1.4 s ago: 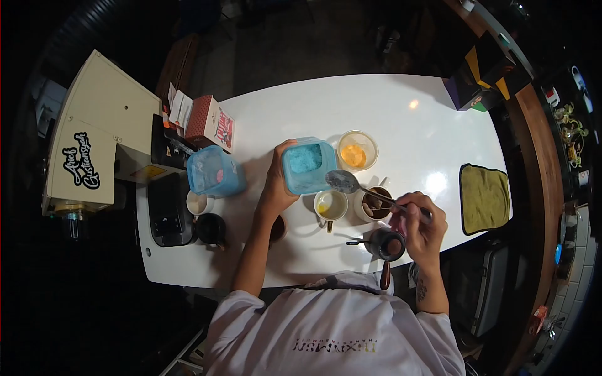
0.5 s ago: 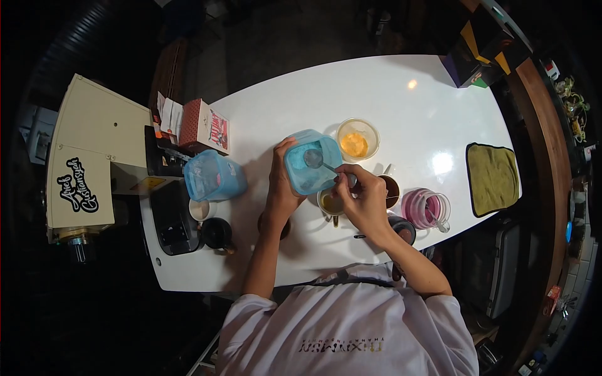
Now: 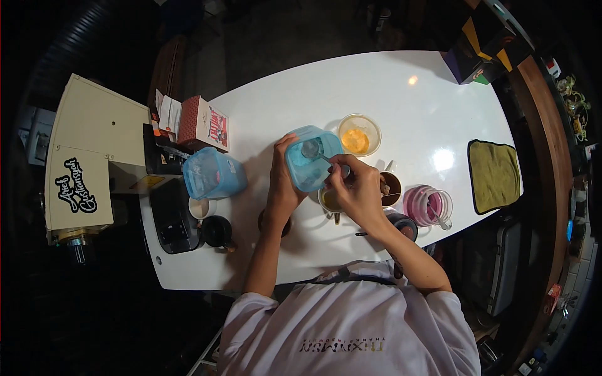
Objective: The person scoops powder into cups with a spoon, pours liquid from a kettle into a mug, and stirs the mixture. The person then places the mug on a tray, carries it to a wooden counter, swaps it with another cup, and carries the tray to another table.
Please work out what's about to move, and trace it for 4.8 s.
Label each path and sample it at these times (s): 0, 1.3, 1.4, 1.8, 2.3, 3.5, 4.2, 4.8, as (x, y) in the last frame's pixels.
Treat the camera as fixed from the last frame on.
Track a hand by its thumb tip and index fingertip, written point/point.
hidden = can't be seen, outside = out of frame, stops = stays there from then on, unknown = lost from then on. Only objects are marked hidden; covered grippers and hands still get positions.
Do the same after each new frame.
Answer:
blue plastic container of blue powder: (315, 160) (313, 159) (314, 160) (308, 156) (307, 155) (305, 148) (292, 158) (284, 164)
long metal spoon: (325, 160) (357, 171) (369, 179) (381, 205) (374, 205) (382, 140) (382, 145) (386, 149)
left hand: (319, 170)/(294, 136) (321, 174)/(295, 137) (322, 174)/(296, 138) (314, 170)/(290, 136) (311, 171)/(288, 133) (317, 168)/(290, 128) (304, 175)/(274, 137) (291, 181)/(265, 143)
right hand: (333, 168)/(331, 162) (389, 175)/(377, 174) (408, 186)/(396, 183) (423, 221)/(413, 217) (406, 233)/(400, 225) (396, 138)/(392, 142) (411, 143)/(401, 146) (413, 158)/(404, 154)

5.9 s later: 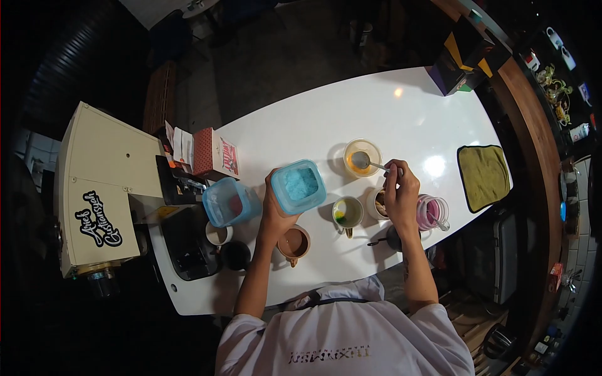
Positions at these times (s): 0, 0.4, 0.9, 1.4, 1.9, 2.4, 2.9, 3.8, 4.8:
blue plastic container of blue powder: (298, 188) (298, 188) (298, 188) (297, 189) (290, 183) (282, 196) (290, 212) (290, 217) (293, 216)
long metal spoon: (377, 165) (377, 165) (384, 168) (385, 173) (347, 243) (313, 261) (320, 247) (294, 224) (314, 239)
left hand: (306, 203)/(284, 169) (308, 203)/(284, 170) (308, 205)/(286, 171) (306, 203)/(282, 169) (304, 204)/(276, 162) (298, 213)/(269, 174) (295, 221)/(279, 188) stops
right hand: (393, 165)/(389, 165) (397, 162)/(390, 164) (412, 167)/(401, 171) (419, 180)/(410, 178) (404, 249)/(391, 248) (335, 274)/(330, 269) (353, 265)/(346, 261) (302, 225)/(302, 220) (349, 238)/(337, 236)

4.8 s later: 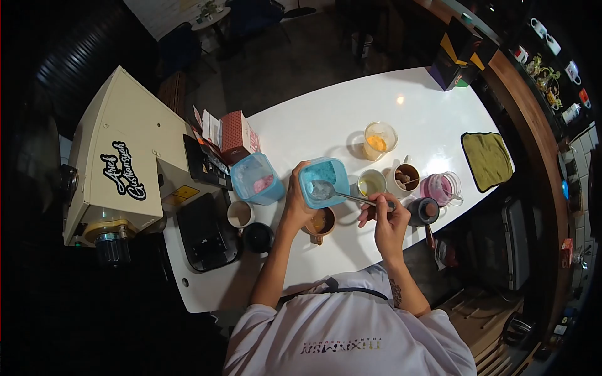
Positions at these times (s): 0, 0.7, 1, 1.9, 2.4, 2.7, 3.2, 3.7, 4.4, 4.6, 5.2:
blue plastic container of blue powder: (324, 183) (314, 163) (318, 166) (319, 169) (326, 140) (344, 120) stops
long metal spoon: (348, 196) (353, 223) (346, 227) (332, 174) (338, 144) (365, 118) stops
pale green mug: (371, 184) (371, 184) (371, 184) (371, 184) (371, 184) (371, 184) (371, 184) (375, 187) (380, 215) stops
black gooseneck kettle: (422, 211) (422, 211) (422, 211) (422, 211) (422, 211) (426, 211) (423, 211) (435, 214) (445, 212) (438, 211) (428, 203)
left hand: (326, 198)/(307, 163) (323, 186)/(299, 147) (325, 187)/(300, 148) (325, 187)/(305, 150) (338, 162)/(313, 125) (353, 139)/(321, 104) (350, 213)/(342, 175) (380, 209)/(373, 167) (383, 231)/(379, 198) (386, 234)/(377, 201) (384, 234)/(374, 202)
right hand: (380, 196)/(367, 198) (384, 227)/(374, 228) (364, 236)/(359, 233) (359, 195)/(363, 172) (427, 214)/(428, 205) (428, 243)/(441, 209) (421, 234)/(437, 206) (434, 240)/(452, 211) (441, 241)/(454, 211) (436, 241)/(448, 209) (430, 240)/(429, 206)

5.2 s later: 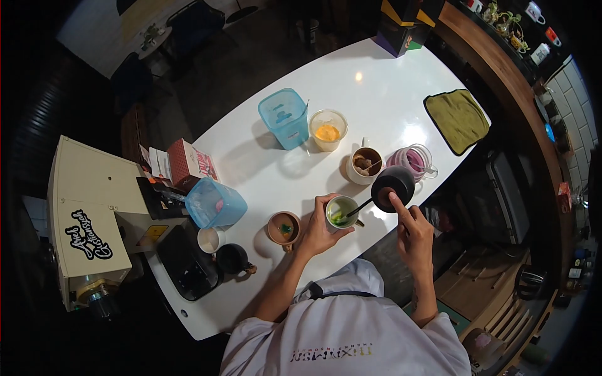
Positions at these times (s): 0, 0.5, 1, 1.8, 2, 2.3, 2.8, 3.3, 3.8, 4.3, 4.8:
right hand: (404, 227)/(392, 193) (404, 226)/(392, 190) (404, 222)/(394, 186) (401, 225)/(385, 191) (406, 224)/(390, 188) (397, 227)/(378, 193) (396, 223)/(375, 193) (395, 225)/(377, 195) (393, 225)/(374, 199) (401, 224)/(383, 202) (396, 225)/(371, 209)

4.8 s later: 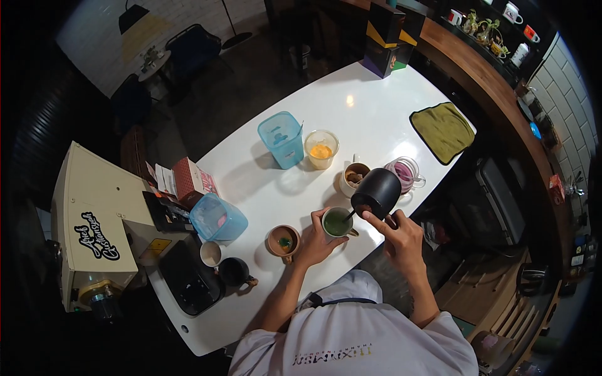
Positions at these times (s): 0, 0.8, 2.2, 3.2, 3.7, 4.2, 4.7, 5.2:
black gooseneck kettle: (376, 194) (375, 195) (386, 199) (389, 208) stops
metal stirring spoon: hidden hidden hidden (409, 182) (409, 182) (407, 179) (412, 181) (393, 205)
right hand: (387, 228)/(363, 212) (386, 230)/(361, 214) (392, 233)/(385, 202) (391, 229)/(403, 201) (415, 197)/(421, 191) (415, 173)/(416, 186) (421, 181)/(424, 188) (411, 211)/(414, 219)

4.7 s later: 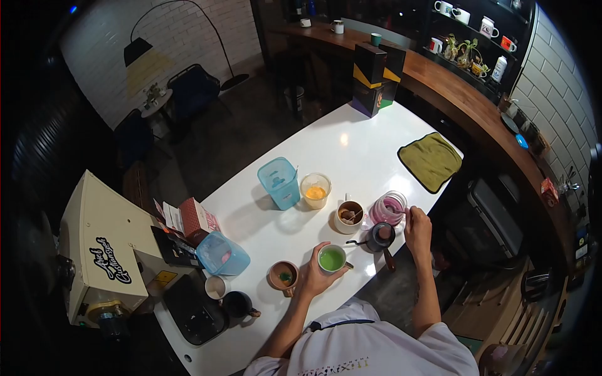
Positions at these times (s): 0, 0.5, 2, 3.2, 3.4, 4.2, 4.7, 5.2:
metal stirring spoon: (400, 212) (379, 236) (339, 256) (339, 254) stops
right hand: (408, 211)/(411, 218) (396, 239)/(400, 246) (345, 266)/(340, 260) (347, 264)/(340, 256) (341, 270)/(334, 261) (345, 260)/(338, 252) (347, 260)/(339, 253) (341, 256)/(337, 251)

